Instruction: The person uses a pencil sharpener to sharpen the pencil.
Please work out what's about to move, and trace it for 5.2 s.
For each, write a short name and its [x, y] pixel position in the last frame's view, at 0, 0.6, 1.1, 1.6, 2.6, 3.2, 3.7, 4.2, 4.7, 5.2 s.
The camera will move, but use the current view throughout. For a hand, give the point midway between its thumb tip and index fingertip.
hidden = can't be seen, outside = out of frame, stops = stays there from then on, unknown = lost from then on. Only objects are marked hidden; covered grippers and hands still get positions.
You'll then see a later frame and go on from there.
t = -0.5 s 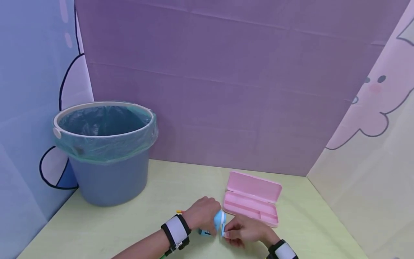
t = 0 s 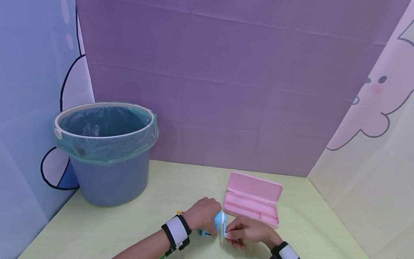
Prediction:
right hand: [226, 234] [230, 228] [230, 220] [229, 212] [228, 204] [225, 205] [225, 208] [224, 211] [226, 216] [224, 224]

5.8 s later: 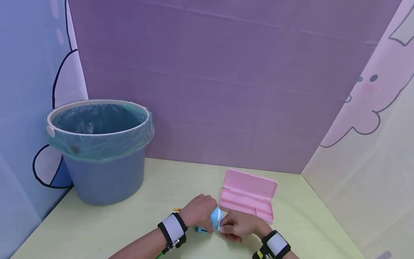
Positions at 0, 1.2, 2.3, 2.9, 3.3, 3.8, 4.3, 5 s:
right hand: [221, 228] [224, 229] [226, 216] [226, 212] [225, 207] [224, 203] stops

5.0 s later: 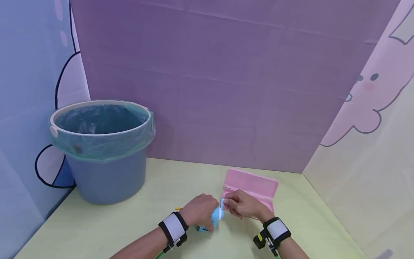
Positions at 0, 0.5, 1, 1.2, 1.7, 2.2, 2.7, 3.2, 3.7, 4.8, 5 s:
right hand: [223, 201] [222, 204] [223, 210] [223, 212] [223, 219] [222, 224] [222, 229] [223, 230] [224, 229] [226, 219] [227, 219]

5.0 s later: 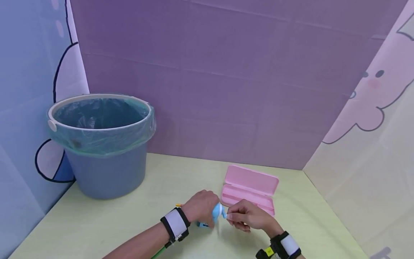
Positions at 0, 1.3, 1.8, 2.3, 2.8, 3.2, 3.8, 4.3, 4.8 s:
right hand: [227, 215] [226, 202] [226, 199] [225, 197] [224, 197] [222, 201] [222, 209] [222, 217] [222, 220]

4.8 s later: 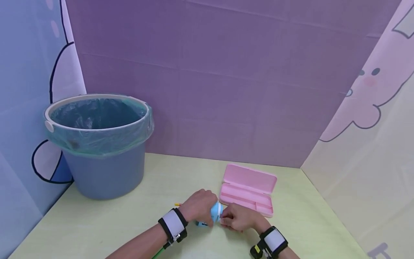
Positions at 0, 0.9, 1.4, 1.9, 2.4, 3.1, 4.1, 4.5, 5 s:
right hand: [221, 219] [222, 223] [225, 223] [225, 220] [226, 213] [226, 206] [225, 198] stops

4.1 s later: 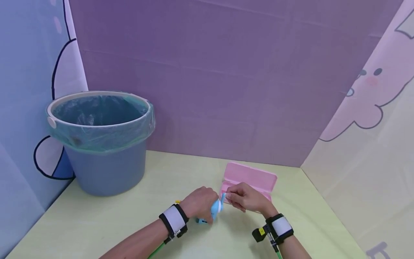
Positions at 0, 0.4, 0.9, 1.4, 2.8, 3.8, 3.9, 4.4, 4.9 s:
right hand: [225, 196] [225, 195] [224, 193] [222, 194] [222, 211] [222, 219] stops

